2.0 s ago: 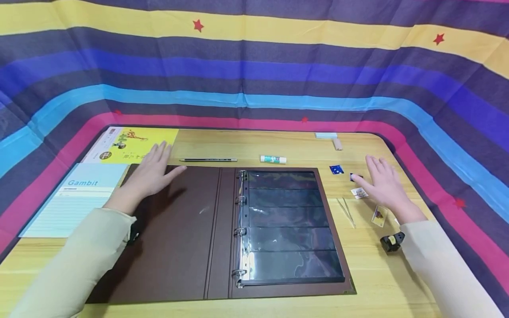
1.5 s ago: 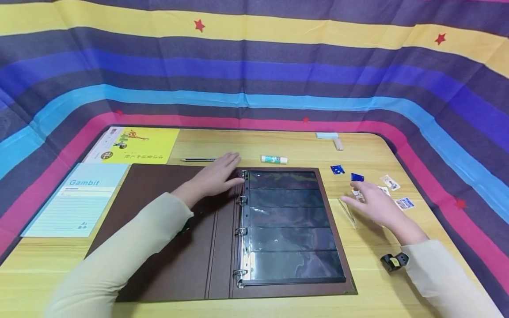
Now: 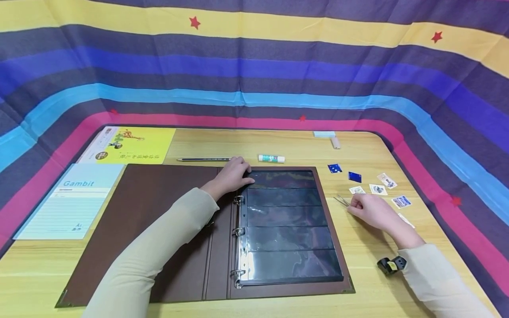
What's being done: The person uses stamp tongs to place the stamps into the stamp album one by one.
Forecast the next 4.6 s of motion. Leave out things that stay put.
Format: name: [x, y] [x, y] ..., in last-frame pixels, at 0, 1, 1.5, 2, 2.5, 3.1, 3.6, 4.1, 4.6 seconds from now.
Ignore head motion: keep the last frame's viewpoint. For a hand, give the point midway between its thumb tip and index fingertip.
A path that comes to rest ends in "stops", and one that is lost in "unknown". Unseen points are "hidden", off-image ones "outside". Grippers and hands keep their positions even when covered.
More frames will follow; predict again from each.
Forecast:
metal stamp tongs: [344, 203] [355, 169] [350, 170] [345, 172] [338, 161] [337, 163] [341, 165] [335, 156] [315, 154]
blue stamp with white spots: [335, 168] [335, 168] [335, 168] [330, 169] [331, 169] [329, 171] [331, 172] [323, 163] [302, 162]
right hand: [352, 211] [359, 171] [355, 172] [348, 172] [340, 162] [341, 163] [347, 164] [339, 156] [318, 154]

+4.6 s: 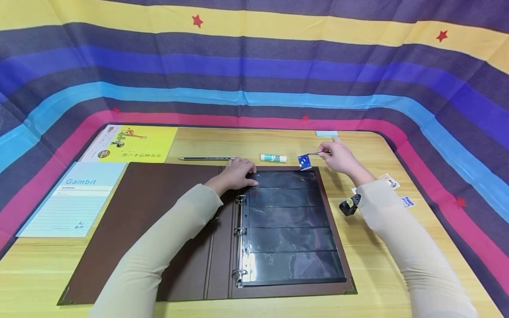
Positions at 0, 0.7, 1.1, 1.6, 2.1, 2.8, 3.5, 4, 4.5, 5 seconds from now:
metal stamp tongs: [317, 154] [284, 153] [279, 158] [279, 158] [277, 163] [276, 165] [277, 169] [275, 171] [293, 155] [357, 167]
blue stamp with white spots: [305, 162] [272, 161] [267, 163] [266, 164] [264, 171] [265, 173] [266, 176] stops
right hand: [320, 153] [288, 154] [282, 158] [282, 159] [281, 163] [279, 164] [283, 168] [278, 169] [296, 156] [362, 168]

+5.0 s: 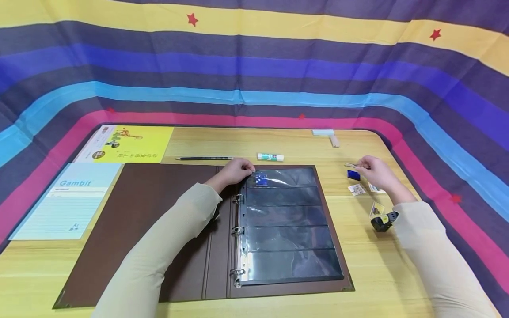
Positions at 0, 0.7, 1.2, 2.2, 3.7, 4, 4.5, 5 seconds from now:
metal stamp tongs: [353, 165] [357, 171] [365, 177] [361, 170] [285, 167] [286, 169] stops
dark blue stamp: [353, 175] [350, 177] [350, 177] [347, 174] [278, 174] [279, 176] stops
right hand: [358, 167] [362, 173] [370, 180] [367, 173] [290, 167] [292, 168] stops

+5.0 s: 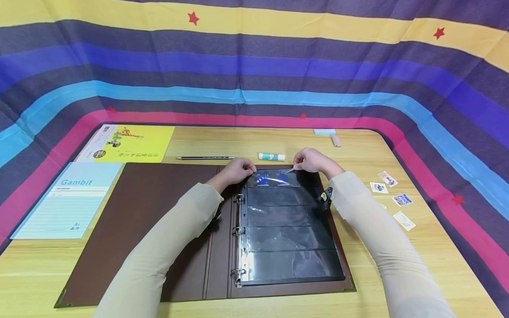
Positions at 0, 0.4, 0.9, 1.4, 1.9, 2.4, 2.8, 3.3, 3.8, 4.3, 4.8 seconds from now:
metal stamp tongs: [291, 170] [307, 158] [362, 175] [376, 192] [370, 193] [369, 177] [332, 156] [310, 156] [309, 164] stops
cream stamp with faint drawing: [360, 189] [360, 189] [360, 189] [360, 189] [358, 195] [353, 181] [318, 162] [298, 163] [298, 171] [300, 176] [301, 177]
right hand: [296, 168] [312, 158] [367, 177] [384, 196] [378, 197] [376, 178] [337, 158] [314, 157] [313, 163] stops

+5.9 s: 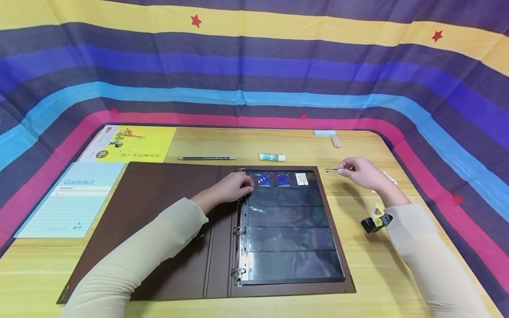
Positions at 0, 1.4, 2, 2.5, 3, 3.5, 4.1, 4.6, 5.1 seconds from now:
metal stamp tongs: [334, 170] [380, 186] [384, 188] [378, 183] [333, 169] [285, 171] [275, 180] [272, 185] [273, 184]
white stamp with dark picture: hidden [371, 187] [368, 187] [362, 185] [317, 173] [272, 178] [263, 189] [261, 194] [263, 195]
right hand: [340, 170] [388, 190] [392, 192] [386, 186] [339, 170] [290, 171] [279, 181] stops

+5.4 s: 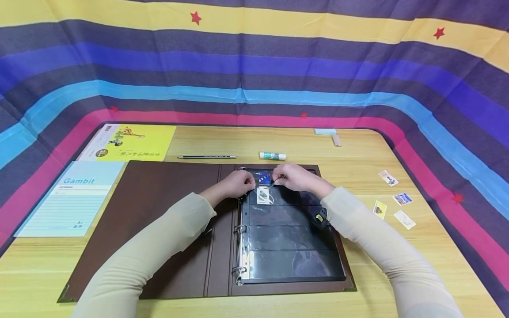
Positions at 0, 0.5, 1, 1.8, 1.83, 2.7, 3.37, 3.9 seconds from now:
metal stamp tongs: [272, 185] [288, 173] [353, 180] [389, 206] [388, 205] [361, 195] [369, 203] [363, 181]
yellow stamp: [380, 208] [380, 208] [380, 208] [376, 210] [376, 210] [351, 197] [350, 202] [342, 182]
right hand: [275, 184] [289, 176] [355, 183] [395, 211] [394, 210] [368, 198] [376, 207] [367, 184]

